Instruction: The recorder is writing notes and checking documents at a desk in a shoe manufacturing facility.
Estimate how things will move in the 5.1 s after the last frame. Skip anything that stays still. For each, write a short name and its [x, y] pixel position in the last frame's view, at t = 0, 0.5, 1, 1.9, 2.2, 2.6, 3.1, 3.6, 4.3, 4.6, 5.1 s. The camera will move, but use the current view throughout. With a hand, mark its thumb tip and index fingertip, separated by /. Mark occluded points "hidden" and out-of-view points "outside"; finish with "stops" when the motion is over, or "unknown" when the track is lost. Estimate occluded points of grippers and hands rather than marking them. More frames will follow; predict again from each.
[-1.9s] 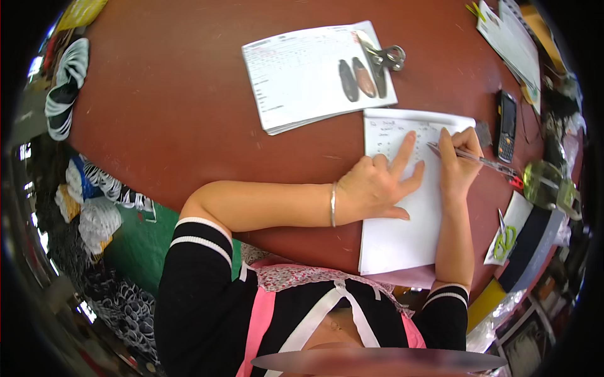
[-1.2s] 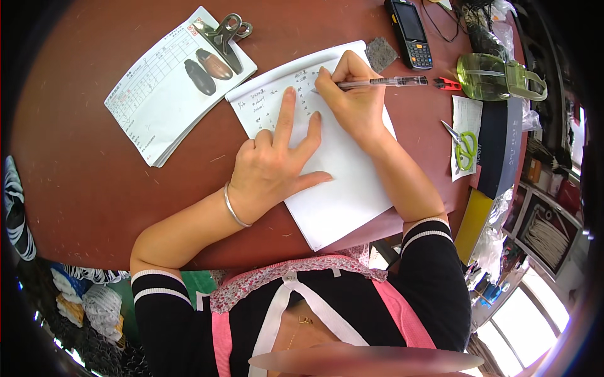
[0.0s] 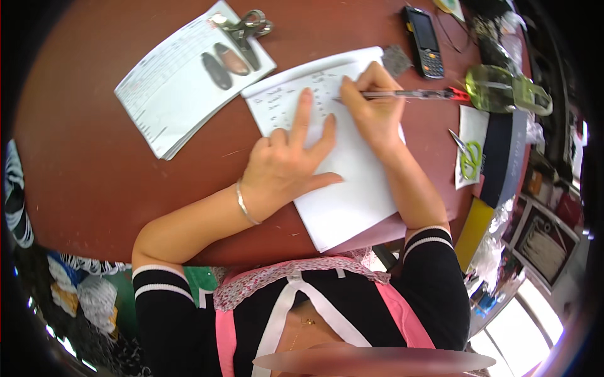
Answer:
clear ballpoint pen: [396, 94] [395, 97] [403, 98] [396, 105] [394, 106] [397, 107] [402, 111] [402, 115] [413, 103] [397, 111] [424, 101]
left hand: [331, 177]/[331, 125] [331, 175]/[329, 125] [340, 175]/[336, 122] [331, 176]/[333, 125] [331, 175]/[333, 126] [330, 176]/[334, 124] [338, 177]/[338, 128] [334, 175]/[341, 135] [342, 173]/[348, 132] [342, 174]/[344, 131] [346, 173]/[349, 130]
right hand: [342, 79]/[364, 96] [341, 81]/[362, 98] [355, 86]/[375, 101] [344, 86]/[367, 104] [342, 89]/[364, 106] [346, 91]/[367, 107] [354, 92]/[374, 110] [350, 98]/[373, 116] [372, 89]/[391, 107] [350, 90]/[369, 108] [391, 79]/[407, 99]

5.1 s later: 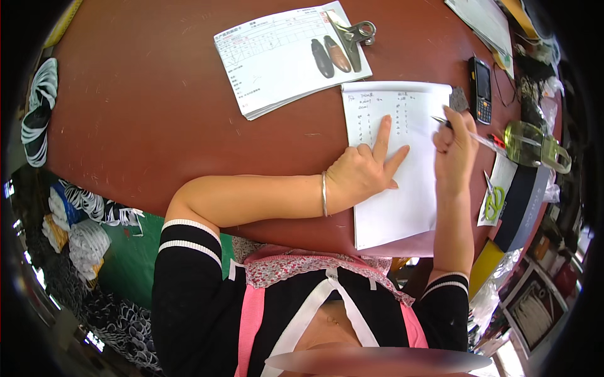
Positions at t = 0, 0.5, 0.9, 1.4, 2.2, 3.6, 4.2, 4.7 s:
clear ballpoint pen: [470, 135] [442, 124] [438, 122] [434, 123] [440, 133] [448, 141] [437, 136] [437, 136]
right hand: [448, 111]/[457, 130] [404, 98]/[418, 117] [399, 97]/[413, 116] [396, 100]/[411, 117] [404, 107]/[416, 127] [413, 117]/[425, 136] [400, 111]/[415, 130] [401, 112]/[413, 129]

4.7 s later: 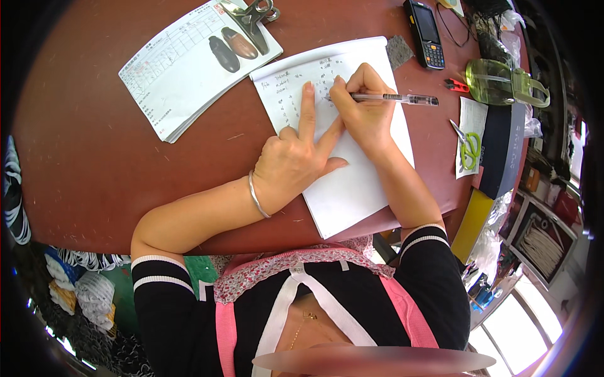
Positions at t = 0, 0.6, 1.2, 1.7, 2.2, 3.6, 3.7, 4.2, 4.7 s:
clear ballpoint pen: [384, 97] [397, 106] [386, 108] [384, 107] [423, 103] [357, 77] [357, 79] [374, 77] [389, 23]
black handheld scanner: [426, 35] [426, 35] [426, 35] [426, 35] [426, 35] [426, 35] [426, 35] [426, 35] outside
clipped stack of shoe order forms: [197, 67] [197, 67] [197, 67] [197, 67] [197, 67] [179, 62] [181, 57] stops
right hand: [335, 81]/[353, 96] [350, 85]/[367, 103] [335, 91]/[355, 106] [332, 92]/[354, 107] [385, 59]/[380, 59] [347, 60]/[334, 39] [346, 62]/[334, 41] [351, 51]/[351, 32] [339, 4]/outside

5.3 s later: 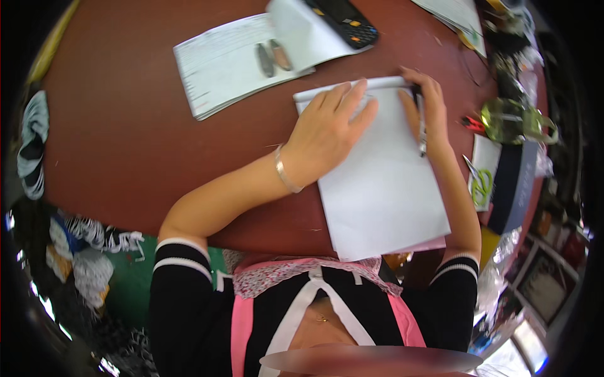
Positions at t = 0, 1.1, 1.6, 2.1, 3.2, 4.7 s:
clear ballpoint pen: [420, 118] [397, 71] [385, 78] [389, 79] stops
white notepad: [370, 168] [319, 160] stops
left hand: [357, 129]/[368, 109] [332, 130]/[335, 104] [331, 132]/[335, 111] [353, 164]/[336, 111] stops
right hand: [400, 90]/[406, 77] [344, 58]/[359, 73] [332, 75]/[358, 83] [339, 67]/[358, 81] stops

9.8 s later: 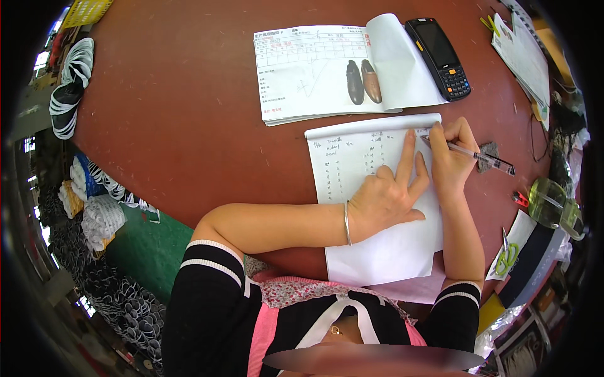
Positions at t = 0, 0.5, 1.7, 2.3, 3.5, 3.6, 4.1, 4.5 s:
clear ballpoint pen: [469, 154] [466, 150] hidden [479, 167] [478, 148] [478, 147] [480, 148] [481, 154]

